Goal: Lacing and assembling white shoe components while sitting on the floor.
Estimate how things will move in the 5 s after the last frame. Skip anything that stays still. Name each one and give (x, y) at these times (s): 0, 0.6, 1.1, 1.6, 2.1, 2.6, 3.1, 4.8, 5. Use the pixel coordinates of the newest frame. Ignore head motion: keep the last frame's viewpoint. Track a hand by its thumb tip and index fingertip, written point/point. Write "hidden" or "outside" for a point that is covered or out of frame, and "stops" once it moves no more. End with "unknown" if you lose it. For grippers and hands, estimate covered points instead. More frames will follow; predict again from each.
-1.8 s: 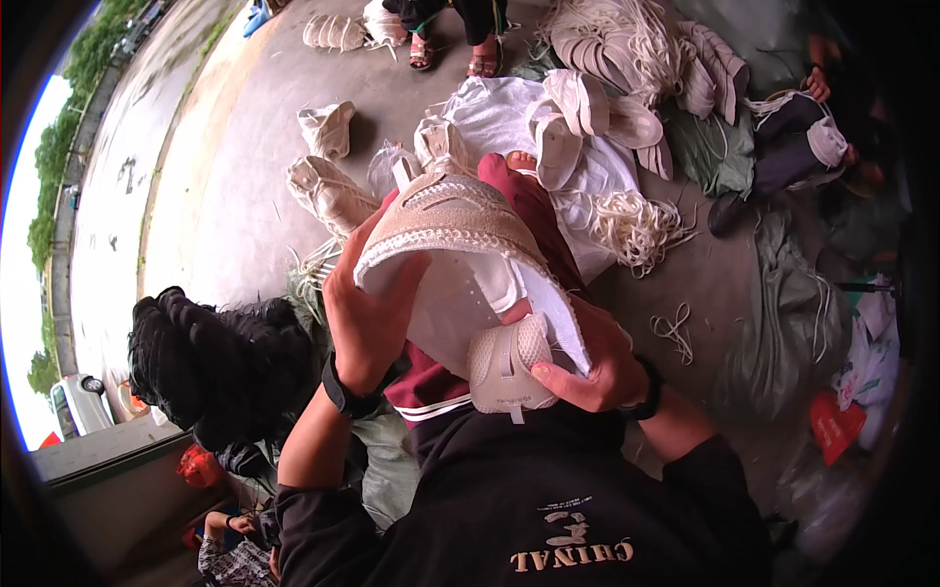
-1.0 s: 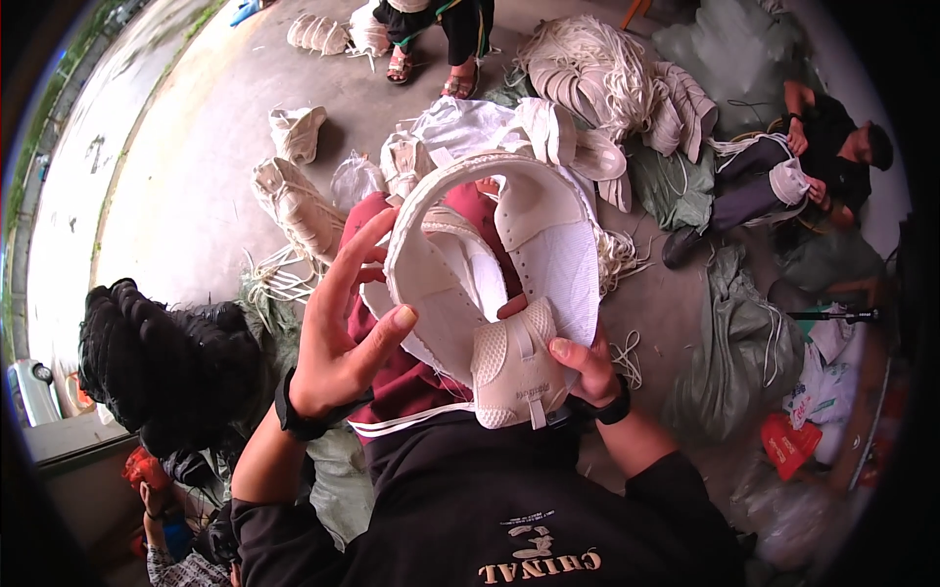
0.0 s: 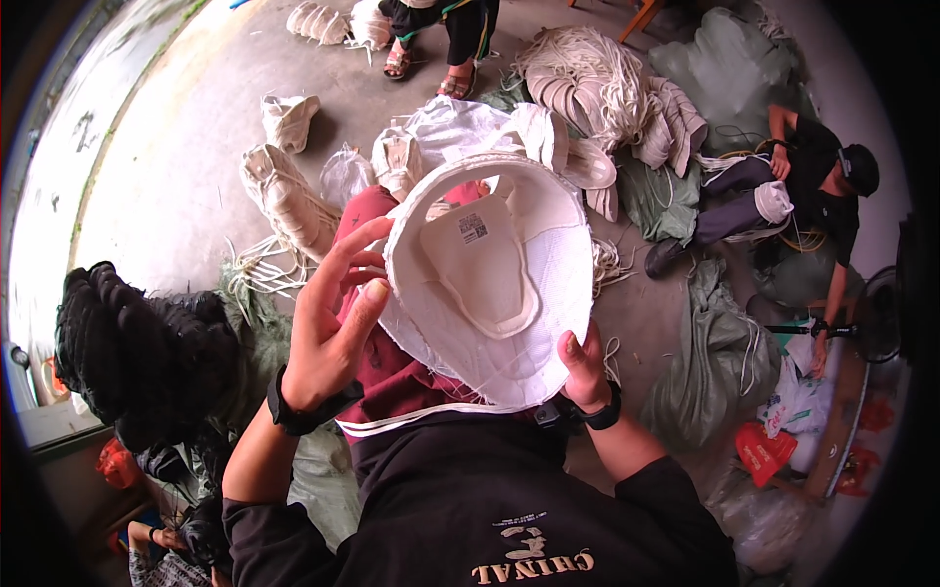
white mesh sneaker upper: (489, 279) (492, 278) (538, 273) (580, 260) (620, 266) (694, 264) (665, 261) (615, 261) (599, 259)
white mesh sneaker upper: (490, 264) (490, 264) (411, 289) (435, 285) (461, 285) (340, 227) (377, 255) (364, 246) (364, 246)
left hand: (391, 281)/(387, 222) (368, 286)/(361, 247) (390, 290)/(386, 228) (383, 316)/(383, 224) (427, 303)/(418, 236) (342, 210)/(304, 180) (386, 219)/(367, 203) (296, 251)/(295, 252) (268, 294)/(266, 296)
right hand: (571, 330)/(547, 305) (556, 344)/(548, 318) (591, 344)/(591, 305) (615, 331)/(617, 289) (640, 338)/(647, 288) (695, 332)/(700, 295) (675, 324)/(683, 291) (629, 335)/(635, 296) (618, 339)/(627, 295)

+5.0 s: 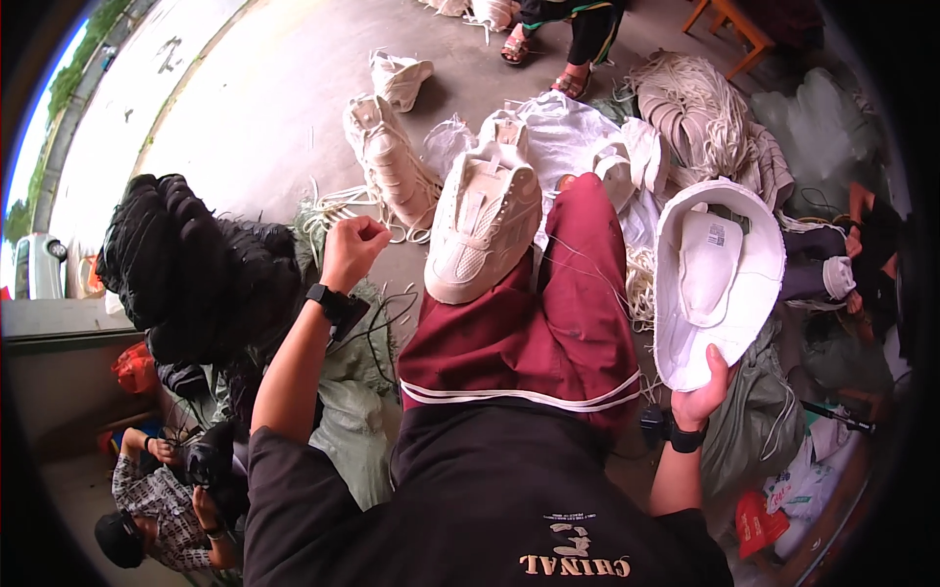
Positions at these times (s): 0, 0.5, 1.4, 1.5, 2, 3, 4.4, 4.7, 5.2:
white mesh sneaker upper: (715, 279) (680, 263) (568, 240) (562, 247) (613, 269) (601, 302) (568, 316) stops
left hand: (392, 232)/(387, 235) (341, 268)/(336, 266) (487, 241)/(485, 197) (501, 232)/(500, 187) (553, 238)/(565, 211) (591, 254)/(592, 251) (536, 253)/(523, 258) (539, 258)/(523, 260) (501, 267)/(511, 247)
right hand: (718, 350)/(728, 316) (689, 341)/(703, 302) (616, 317)/(612, 285) (611, 321)/(608, 284) (662, 283)/(642, 262) (615, 306)/(641, 226) (604, 356)/(622, 242) (587, 358)/(610, 241) (616, 339)/(618, 237)

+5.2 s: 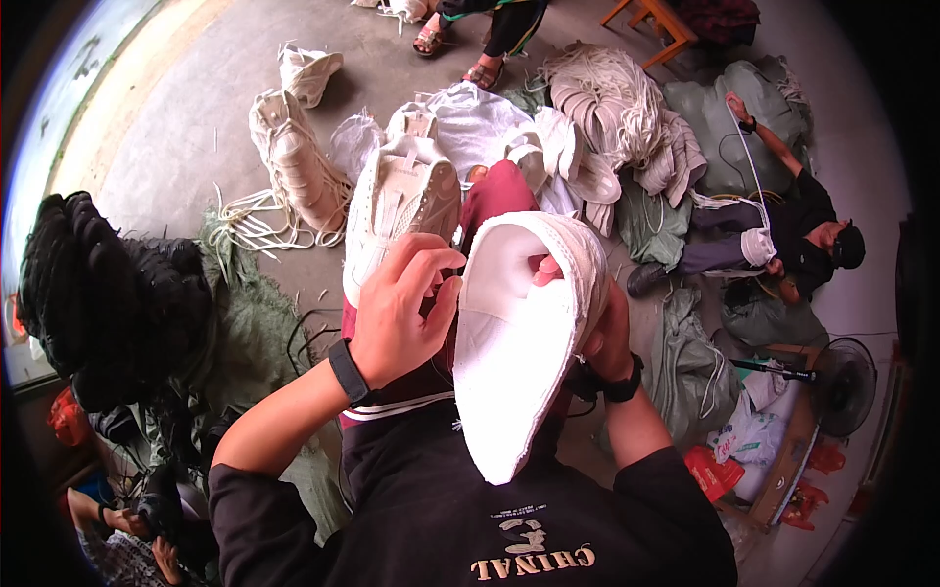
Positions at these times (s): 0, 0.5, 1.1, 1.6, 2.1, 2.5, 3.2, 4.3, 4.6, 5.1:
left hand: (448, 282)/(461, 259) (449, 329)/(484, 303) (455, 327)/(482, 307) (456, 329)/(481, 312) (462, 327)/(483, 308) (458, 330)/(482, 313) (445, 313)/(465, 300) (335, 251)/(336, 236) (402, 280)/(400, 270) (451, 275)/(449, 274)
right hand: (594, 353)/(573, 238) (596, 345)/(559, 246) stops

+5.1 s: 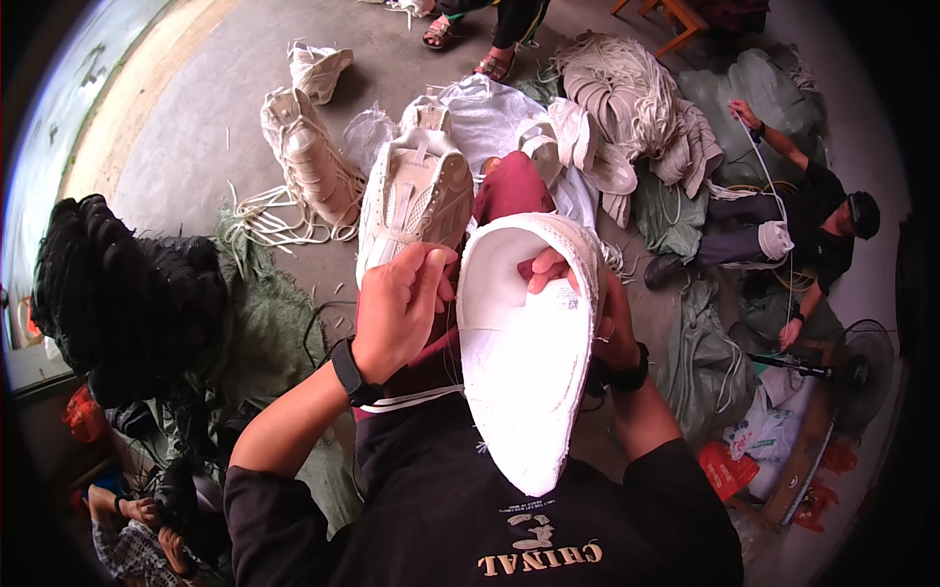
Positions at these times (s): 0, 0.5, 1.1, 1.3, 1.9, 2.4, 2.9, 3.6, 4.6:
white mesh sneaker upper: (529, 340) (534, 335) (537, 293) (557, 263) (612, 219) (652, 192) (664, 200) (684, 247) (689, 250)
left hand: (457, 267)/(455, 265) (452, 248)/(461, 256) (500, 294)/(521, 271) (505, 280)/(531, 252) (570, 285)/(579, 262) (573, 313)/(588, 265) (578, 299)/(584, 277) (594, 256)/(584, 211) (615, 300)/(619, 238)
right hand: (619, 333)/(557, 245) (618, 324)/(556, 251) (626, 258)/(616, 207) (639, 269)/(615, 203) (673, 215)/(662, 180) (705, 197)/(686, 185) (718, 206)/(697, 187) (729, 256)/(706, 236) (730, 260)/(709, 239)

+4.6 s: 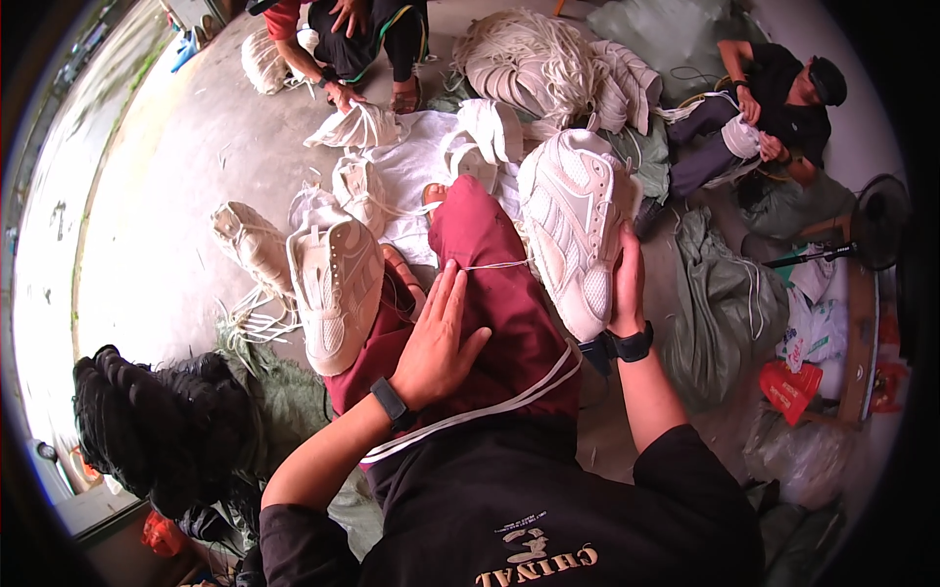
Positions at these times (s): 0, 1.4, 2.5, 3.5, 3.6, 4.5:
white mesh sneaker upper: (576, 230) (628, 240) (595, 248) (579, 241) (576, 238) (562, 240)
left hand: (488, 328)/(464, 266) (501, 323)/(465, 265) (467, 317)/(434, 273) (412, 283)/(409, 273) stops
right hand: (634, 220)/(601, 205) (653, 252)/(630, 221) (621, 252)/(597, 225) (599, 242)/(572, 219) stops

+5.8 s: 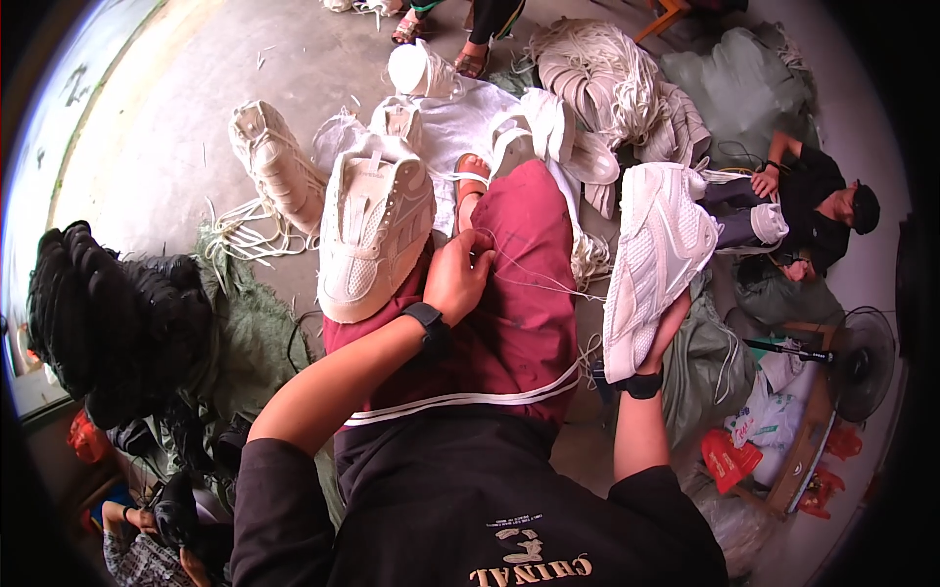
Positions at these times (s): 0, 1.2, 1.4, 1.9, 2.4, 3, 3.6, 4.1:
left hand: (496, 247)/(489, 241) (467, 271)/(470, 276) (428, 290)/(434, 293) (284, 310)/(293, 313) (247, 315)/(252, 313) (256, 323)/(262, 320) (261, 319)/(266, 325) (263, 299)/(274, 300)
right hand: (673, 277)/(668, 251) (676, 277)/(670, 248) (686, 281)/(673, 252) (674, 289)/(680, 260) (657, 297)/(673, 270) (650, 291)/(658, 267) (658, 292)/(656, 264) (671, 281)/(659, 251)

